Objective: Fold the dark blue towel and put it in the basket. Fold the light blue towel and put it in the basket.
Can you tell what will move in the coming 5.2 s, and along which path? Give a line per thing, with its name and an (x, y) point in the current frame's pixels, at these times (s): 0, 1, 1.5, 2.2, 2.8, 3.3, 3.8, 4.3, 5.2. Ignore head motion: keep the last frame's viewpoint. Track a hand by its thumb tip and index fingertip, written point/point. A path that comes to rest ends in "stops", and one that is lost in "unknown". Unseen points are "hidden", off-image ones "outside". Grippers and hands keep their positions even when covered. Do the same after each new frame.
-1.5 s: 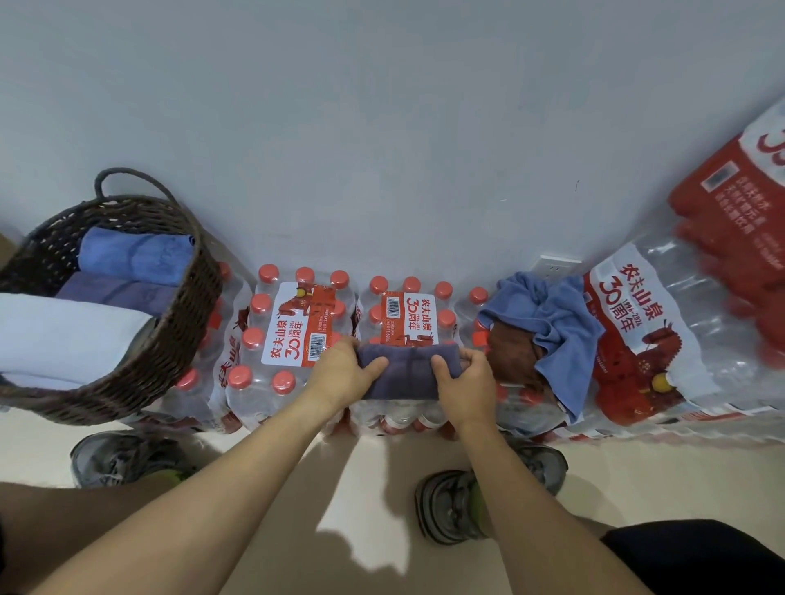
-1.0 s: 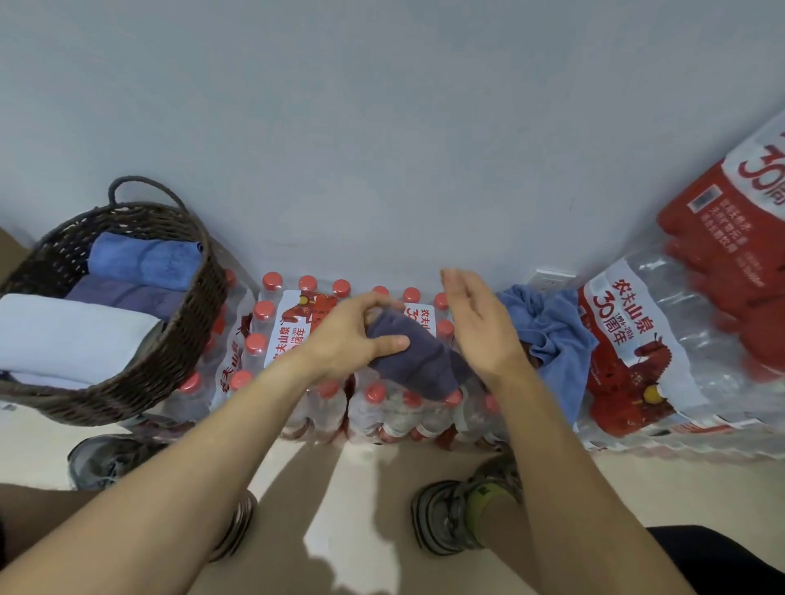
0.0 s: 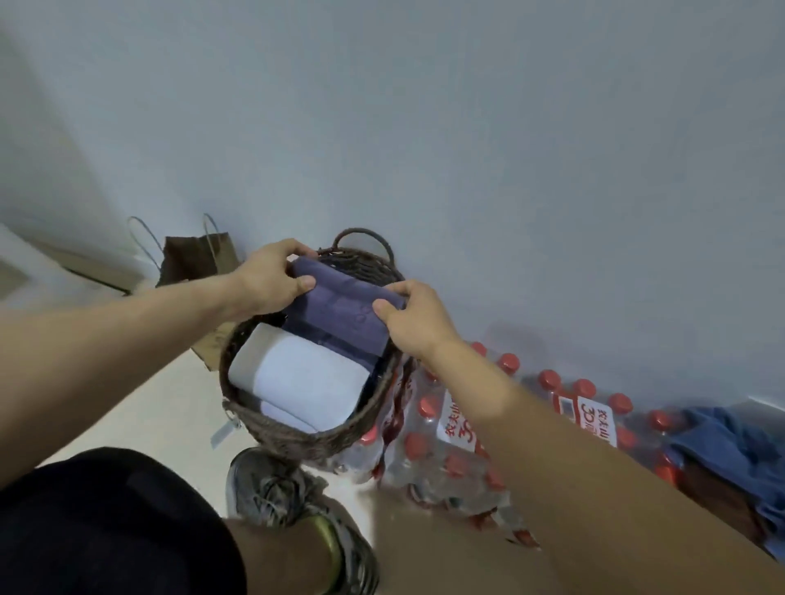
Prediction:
dark purple-blue towel: (345, 307) (322, 333) (314, 334) hidden hidden hidden (439, 381) stops
light blue towel: (736, 454) (736, 454) (736, 454) (736, 454) (675, 456) (719, 413) (586, 348) (538, 393) (541, 394)
left hand: (313, 278)/(315, 259) (314, 334)/(321, 319) (293, 356)/(313, 332) (565, 375)/(548, 373) (782, 534)/outside outside outside (715, 282)/(665, 288) (665, 250)/(643, 283)
right hand: (377, 301)/(379, 298) (340, 356)/(345, 334) (327, 376)/(340, 339) (651, 451)/(650, 434) outside outside outside (722, 333)/(706, 339) (733, 384)/(702, 347)

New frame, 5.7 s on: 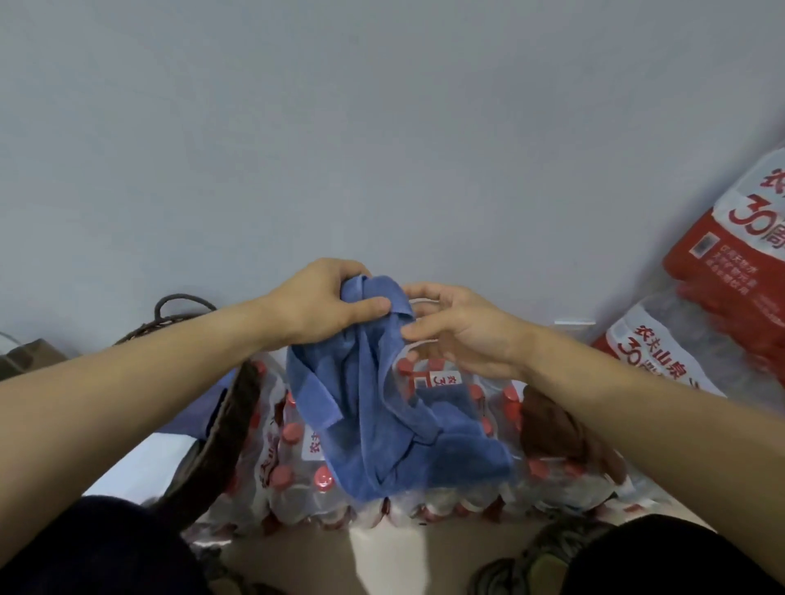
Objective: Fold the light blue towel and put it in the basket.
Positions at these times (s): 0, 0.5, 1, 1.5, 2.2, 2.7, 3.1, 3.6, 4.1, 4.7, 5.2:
light blue towel: (380, 411) (342, 432) (347, 435) (381, 389) (407, 380) (410, 378) (403, 389) (387, 390) (378, 397) (389, 389) (388, 402)
left hand: (395, 300)/(376, 302) (309, 324)/(286, 321) (316, 353)/(296, 348) (351, 395)/(364, 391) (414, 331)/(413, 282) (393, 281)/(390, 296) (381, 291)/(354, 276) (406, 306)/(408, 310) (396, 339)/(374, 335) (349, 363)/(350, 372) (368, 350)/(358, 366)
right hand: (401, 337)/(387, 309) (449, 450)/(458, 406) (447, 442)/(449, 433) (405, 326)/(411, 332) (422, 331)/(416, 297) (426, 312)/(434, 318) (432, 320)/(436, 326) (407, 287)/(407, 280) (397, 374)/(408, 376) (460, 390)/(447, 392) (483, 398)/(449, 399)

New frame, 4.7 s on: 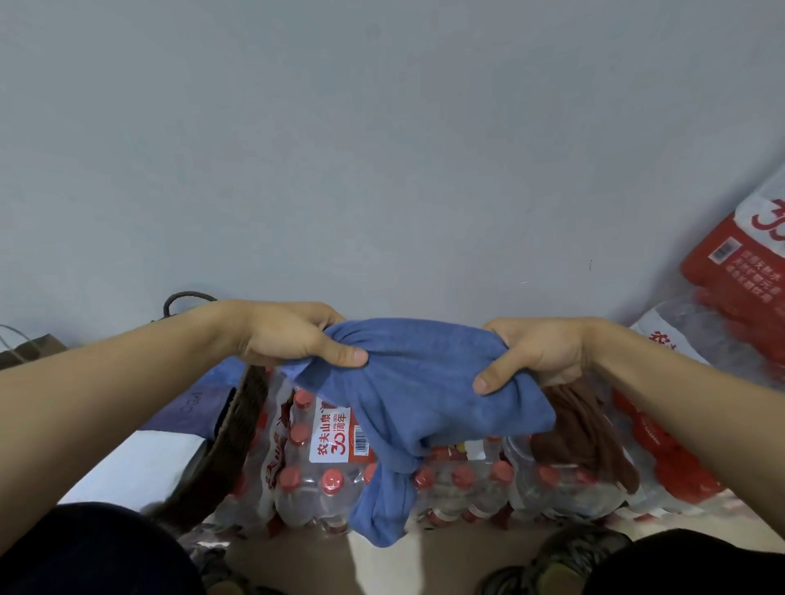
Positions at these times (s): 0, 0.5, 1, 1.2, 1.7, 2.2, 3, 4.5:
light blue towel: (407, 393) (408, 406) (400, 444) (393, 443) (387, 445) (388, 441) (390, 449) (395, 455)
left hand: (363, 365)/(363, 373) (383, 351)/(371, 368) (357, 368)/(336, 366) (350, 361)/(329, 357) (335, 374)/(318, 371) (323, 341)/(313, 365) (329, 423)/(297, 412) (319, 538)/(309, 542)
right hand: (477, 395)/(462, 396) (501, 404)/(465, 403) (482, 409)/(468, 404) (468, 375)/(475, 366) (448, 369)/(456, 368) (458, 348)/(470, 362) (444, 433)/(476, 422) (471, 534)/(469, 539)

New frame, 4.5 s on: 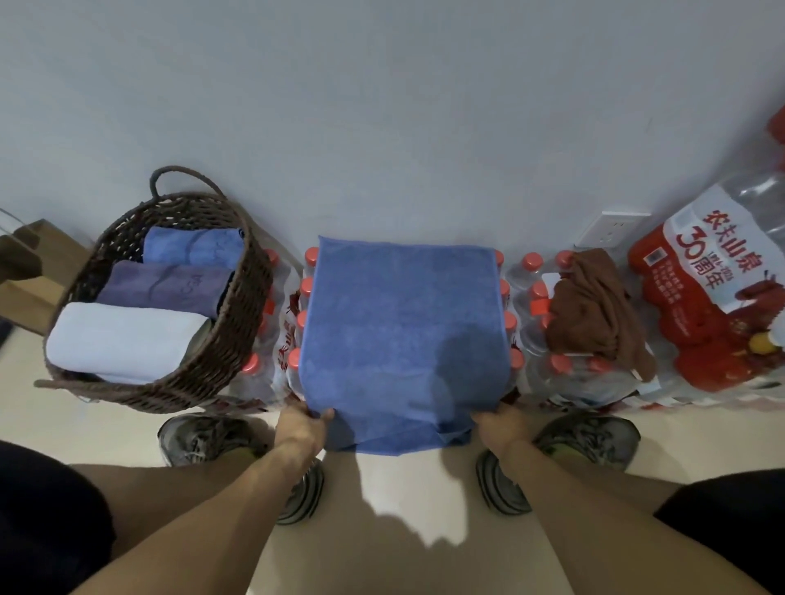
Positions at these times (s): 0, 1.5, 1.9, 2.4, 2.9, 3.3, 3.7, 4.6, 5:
light blue towel: (405, 343) (406, 327) (403, 334) (372, 322) (395, 260) (387, 246) (409, 271) (423, 311) (412, 308)
left hand: (331, 412)/(322, 415) (341, 402)/(323, 399) (354, 393)/(339, 397) (380, 219)/(376, 192) (419, 139)/(421, 100) (403, 36)/(393, 76) (332, 80)/(320, 111) (314, 244)/(318, 255) (317, 237)/(330, 245)
right hand: (476, 414)/(474, 419) (459, 362)/(467, 348) (379, 383)/(384, 370) (354, 299)/(388, 267) (426, 99)/(404, 185) (388, 229)/(392, 228) (535, 331)/(535, 323) (531, 222)/(511, 231) (490, 222)/(481, 234)

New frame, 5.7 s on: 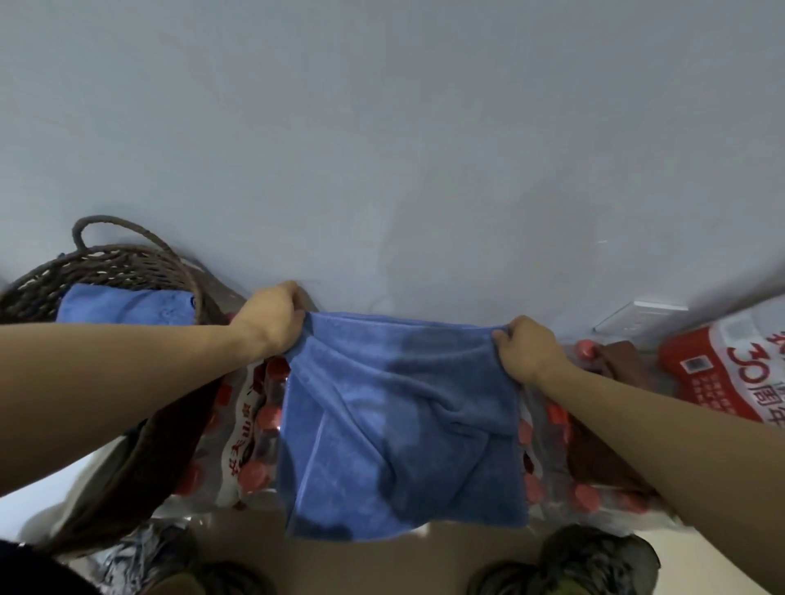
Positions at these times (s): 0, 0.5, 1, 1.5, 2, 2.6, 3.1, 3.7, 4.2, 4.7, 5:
light blue towel: (402, 423) (405, 423) (392, 432) (388, 426) (378, 423) (377, 434) (372, 428) (378, 436) (394, 431) (389, 422) (389, 423)
left hand: (297, 306)/(295, 308) (312, 301)/(305, 308) (335, 306)/(315, 306) (322, 358)/(299, 343) (339, 468)/(324, 474) (272, 581)/(273, 573) (258, 549)/(238, 544) (272, 490)/(262, 491) (413, 353)/(419, 343) (404, 325)/(400, 320) (406, 337)/(398, 328)
right hand: (498, 329)/(504, 347) (504, 337)/(521, 326) (319, 321)/(328, 313) (330, 310)/(321, 302) (308, 312)/(314, 315) (307, 309)/(302, 310) (302, 300)/(295, 300) (324, 297)/(325, 287) (505, 361)/(513, 350) (505, 336)/(504, 335) (481, 341)/(508, 352)

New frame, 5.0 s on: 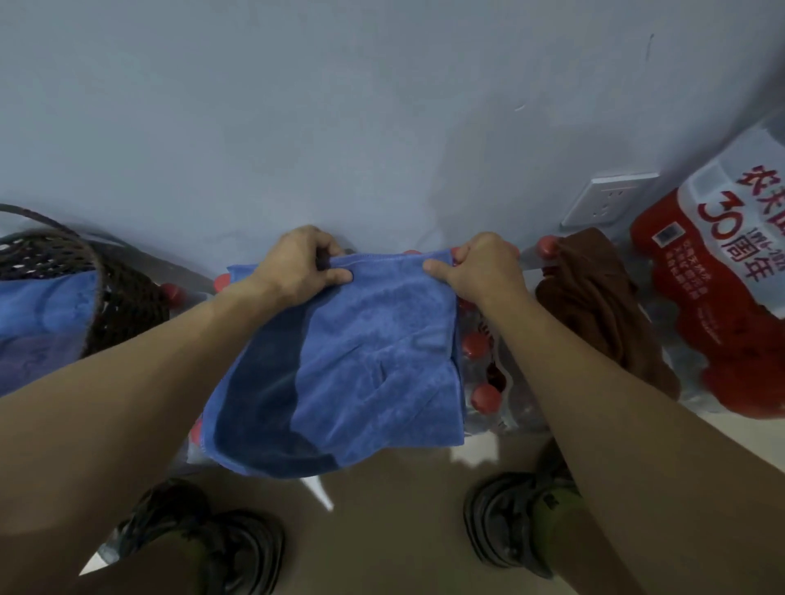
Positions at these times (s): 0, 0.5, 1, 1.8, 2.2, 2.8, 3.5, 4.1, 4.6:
light blue towel: (343, 362) (342, 362) (348, 358) (342, 357) (346, 362) (346, 371) (340, 373) (338, 385) (330, 396)
left hand: (346, 272)/(336, 265) (342, 247)/(332, 259) (340, 241)/(330, 230) (430, 301)/(441, 269) (431, 301)/(442, 270) (379, 310)/(384, 276) (252, 468)/(229, 468) (213, 465)/(234, 469) (218, 457)/(211, 488)
right hand: (428, 260)/(460, 267) (434, 258)/(452, 264) (443, 237)/(457, 270) (438, 423)/(450, 423) (439, 504)/(458, 498) (463, 449)/(474, 477) (452, 449)/(458, 461) (472, 469)/(474, 464) (480, 448)/(481, 451)

